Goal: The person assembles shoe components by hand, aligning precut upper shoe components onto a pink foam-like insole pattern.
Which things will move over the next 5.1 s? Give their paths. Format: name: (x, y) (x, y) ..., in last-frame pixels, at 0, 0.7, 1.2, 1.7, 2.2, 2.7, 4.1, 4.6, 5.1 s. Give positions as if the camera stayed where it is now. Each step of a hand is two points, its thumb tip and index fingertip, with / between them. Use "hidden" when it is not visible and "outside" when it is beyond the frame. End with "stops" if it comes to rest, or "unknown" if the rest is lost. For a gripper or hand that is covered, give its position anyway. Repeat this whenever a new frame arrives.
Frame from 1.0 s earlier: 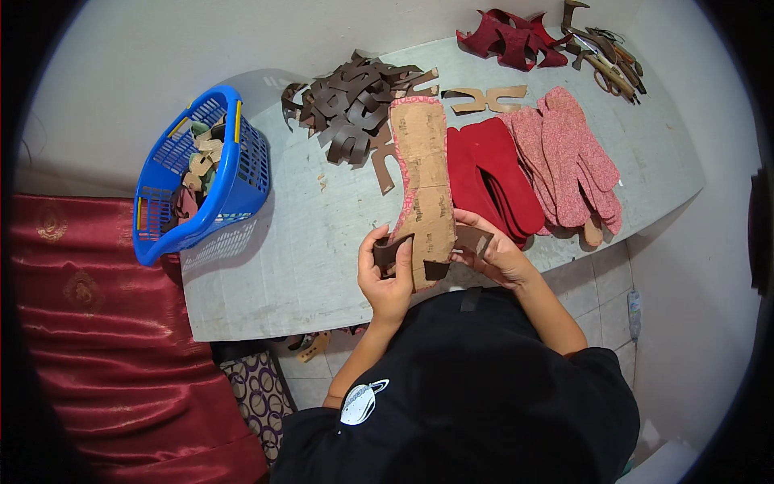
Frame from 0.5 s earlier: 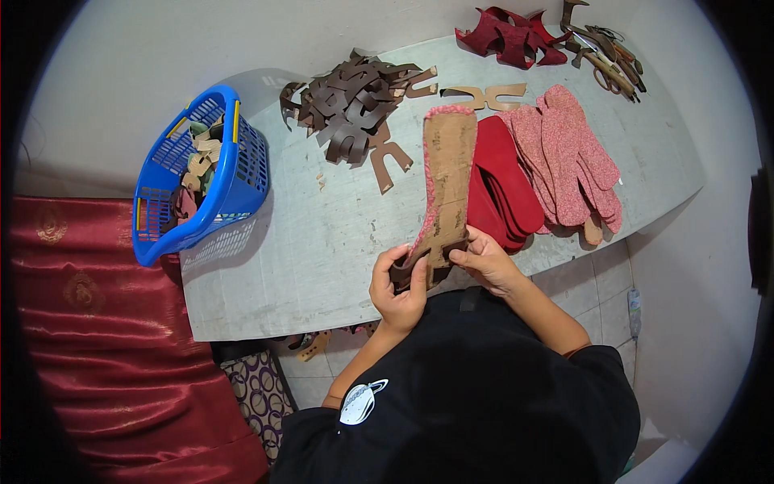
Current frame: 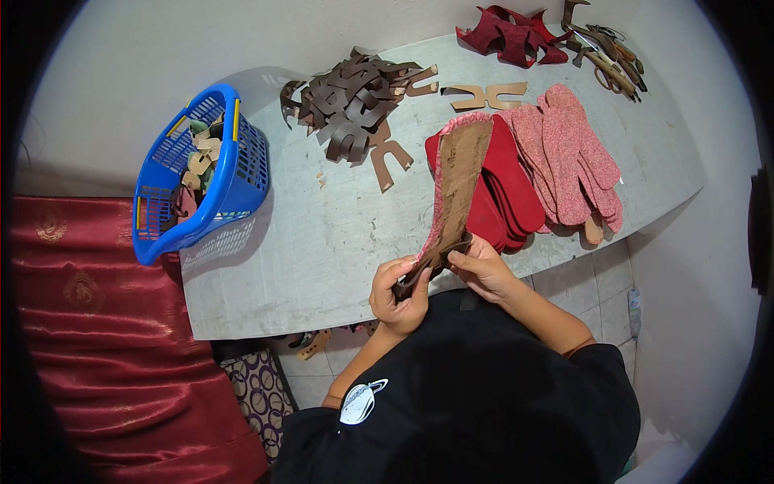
pink patterned insole with tan underside: (451, 203) (441, 216) (445, 213) (444, 218) (438, 216) (434, 212) (441, 245) (414, 225) (334, 240)
dark brown H-shaped shoe upper: (426, 266) (436, 262) (438, 268) (438, 273) (439, 271) (436, 268) (406, 189) (383, 178) (297, 205)
left hand: (427, 269)/(406, 261) (428, 261)/(419, 261) (433, 259)/(422, 266) (434, 260)/(421, 273) (436, 263)/(421, 275) (432, 259)/(418, 271) (410, 251)/(348, 200) (379, 235)/(385, 218) (335, 263)/(333, 246)
right hand: (449, 257)/(436, 237) (451, 259)/(451, 241) (447, 259)/(446, 243) (448, 264)/(444, 250) (452, 265)/(447, 250) (451, 263)/(445, 247) (445, 212)/(438, 176) (421, 205)/(416, 165) (333, 222)/(329, 197)

